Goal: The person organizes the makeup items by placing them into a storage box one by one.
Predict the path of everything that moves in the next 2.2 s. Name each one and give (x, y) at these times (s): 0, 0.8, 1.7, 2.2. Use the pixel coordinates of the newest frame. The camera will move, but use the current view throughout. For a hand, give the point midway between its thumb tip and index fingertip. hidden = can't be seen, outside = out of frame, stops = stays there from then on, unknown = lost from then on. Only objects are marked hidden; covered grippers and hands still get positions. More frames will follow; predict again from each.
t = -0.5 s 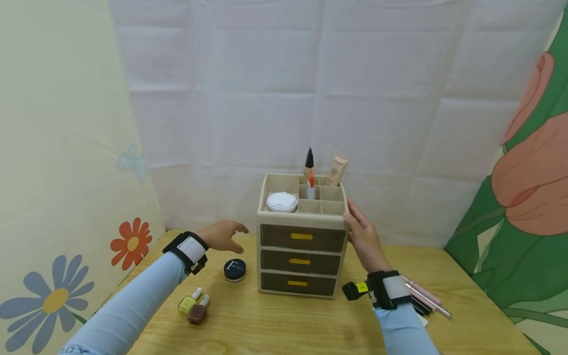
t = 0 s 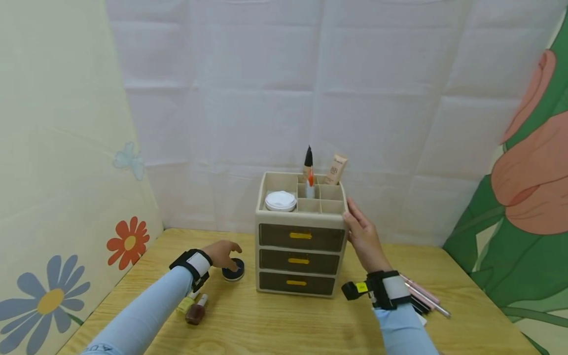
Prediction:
powder jar with navy lid: (234, 270) (235, 269) (233, 258) (231, 237)
left hand: (251, 262) (251, 268) (247, 258) (247, 236)

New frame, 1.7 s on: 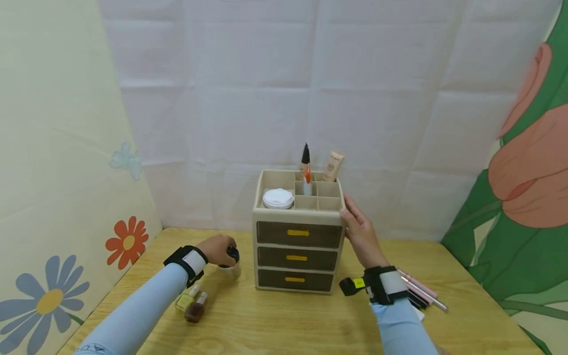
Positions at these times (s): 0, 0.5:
powder jar with navy lid: (232, 256) (229, 235)
left hand: (246, 256) (245, 234)

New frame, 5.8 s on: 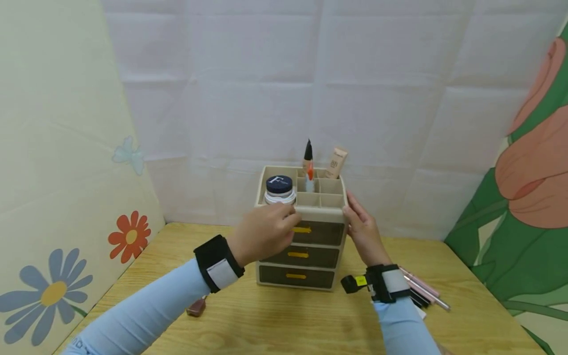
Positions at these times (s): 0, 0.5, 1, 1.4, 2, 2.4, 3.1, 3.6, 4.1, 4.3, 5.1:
smoky translucent drawer with yellow handle: (302, 232) (303, 231) (302, 231) (302, 232) (301, 234) (301, 238) (301, 248) (303, 254) stops
left hand: (307, 226) (314, 232) (313, 230) (312, 229) (313, 233) (314, 240) (313, 256) (316, 268) (316, 278) (316, 279) (293, 272)

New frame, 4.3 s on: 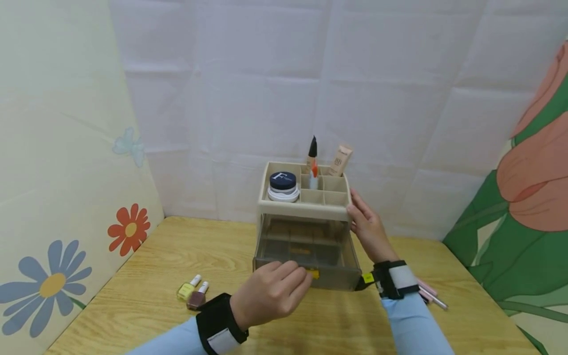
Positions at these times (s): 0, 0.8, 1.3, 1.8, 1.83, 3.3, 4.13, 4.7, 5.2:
yellow nail polish bottle: (187, 289) (187, 289) (187, 289) (187, 289) (187, 289) (186, 290) (198, 257) (236, 222) (291, 219)
left hand: (320, 278) (299, 270) (241, 249) (208, 260) (208, 262) (206, 282) (217, 247) (257, 208) (308, 209)

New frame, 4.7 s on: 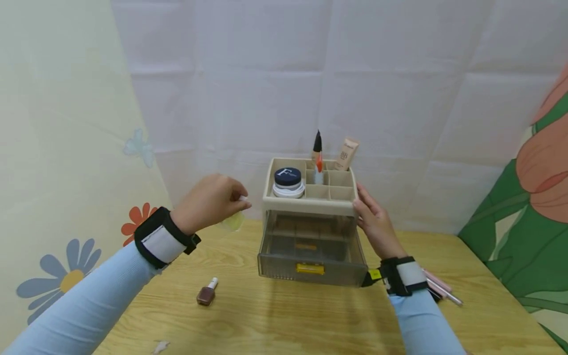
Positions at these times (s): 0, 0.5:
yellow nail polish bottle: (233, 219) (288, 214)
left hand: (260, 205) (312, 205)

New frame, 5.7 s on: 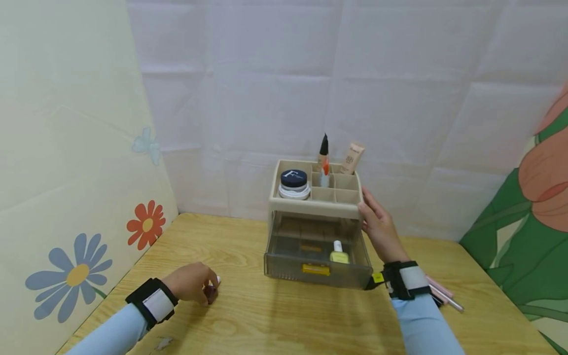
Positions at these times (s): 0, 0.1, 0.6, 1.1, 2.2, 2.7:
dark red nail polish bottle: (211, 292) (211, 292) (211, 290) (211, 287) (264, 219) (297, 227)
left hand: (222, 301) (221, 301) (223, 301) (225, 294) (277, 229) (309, 240)

